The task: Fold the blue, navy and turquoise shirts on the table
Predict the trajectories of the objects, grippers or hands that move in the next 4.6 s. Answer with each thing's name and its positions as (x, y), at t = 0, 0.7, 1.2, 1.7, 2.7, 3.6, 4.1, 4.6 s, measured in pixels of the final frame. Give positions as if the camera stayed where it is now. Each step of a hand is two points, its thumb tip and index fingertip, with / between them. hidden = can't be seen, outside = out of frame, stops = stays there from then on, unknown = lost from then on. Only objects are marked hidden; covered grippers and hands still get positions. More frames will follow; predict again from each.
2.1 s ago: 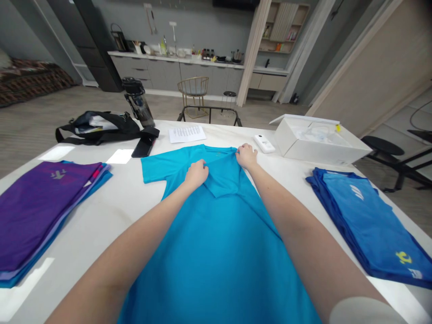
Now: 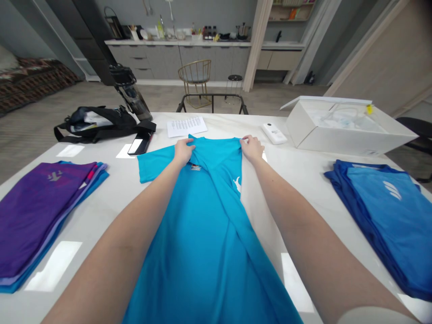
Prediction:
turquoise T-shirt: (206, 219) (200, 226) (197, 225) (193, 240) (186, 288) (186, 286) (189, 271) (190, 261)
left hand: (195, 147)/(193, 140) (215, 187)/(226, 181) (231, 229)/(236, 221) (255, 301)/(261, 285) outside outside outside outside
right hand: (242, 140)/(243, 140) (234, 165)/(233, 162) (243, 230)/(241, 223) (269, 305)/(265, 276) outside outside outside outside

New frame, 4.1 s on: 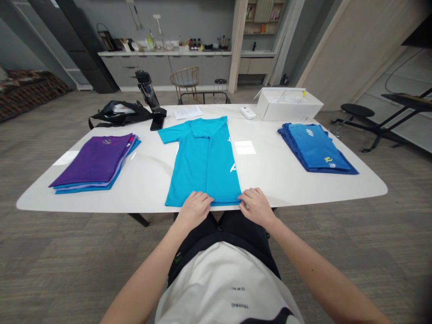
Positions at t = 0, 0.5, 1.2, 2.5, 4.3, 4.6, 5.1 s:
left hand: (208, 202)/(214, 201) (211, 197)/(214, 197) (205, 139)/(206, 138) (191, 122)/(190, 122) (203, 110)/(205, 112) (194, 123)/(199, 120) (194, 119)/(193, 119)
right hand: (243, 200)/(239, 201) (239, 196)/(238, 198) (226, 136)/(226, 136) (223, 117)/(225, 116) (211, 109)/(209, 123) (208, 129)/(215, 130) (217, 121)/(217, 125)

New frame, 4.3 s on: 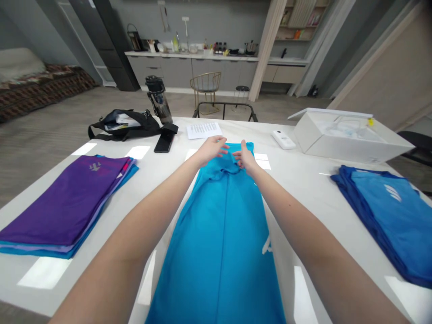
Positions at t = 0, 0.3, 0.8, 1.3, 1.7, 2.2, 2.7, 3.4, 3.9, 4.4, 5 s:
turquoise T-shirt: (221, 221) (222, 219) (224, 214) (231, 214) (232, 213) (233, 219) (233, 223) (237, 232) (242, 241) (245, 251) (244, 251)
left hand: (227, 141)/(229, 142) (211, 152)/(218, 147) (211, 144)/(209, 142) (220, 143)/(216, 138) (223, 148)/(220, 137) (228, 179)/(227, 177) (214, 211)/(213, 207) (196, 271)/(199, 263) (199, 314)/(213, 294) outside outside
right hand: (237, 139)/(232, 155) (229, 165)/(238, 163) (244, 154)/(242, 158) (246, 149)/(251, 153) (249, 154)/(252, 152) (248, 163)/(247, 159) (229, 192)/(225, 189) (224, 228)/(222, 222) (243, 288)/(233, 276) outside/(245, 307) outside

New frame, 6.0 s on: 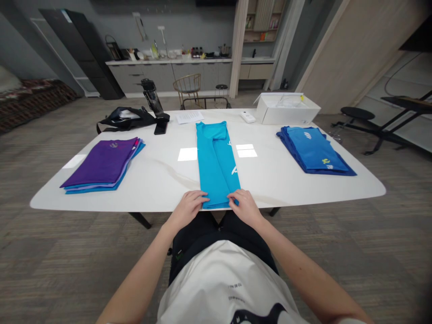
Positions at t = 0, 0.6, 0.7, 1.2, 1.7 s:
right hand: (231, 198)/(227, 199) (228, 201)/(226, 198) (228, 202)/(224, 198) (235, 199)/(229, 197) (247, 199)/(235, 196)

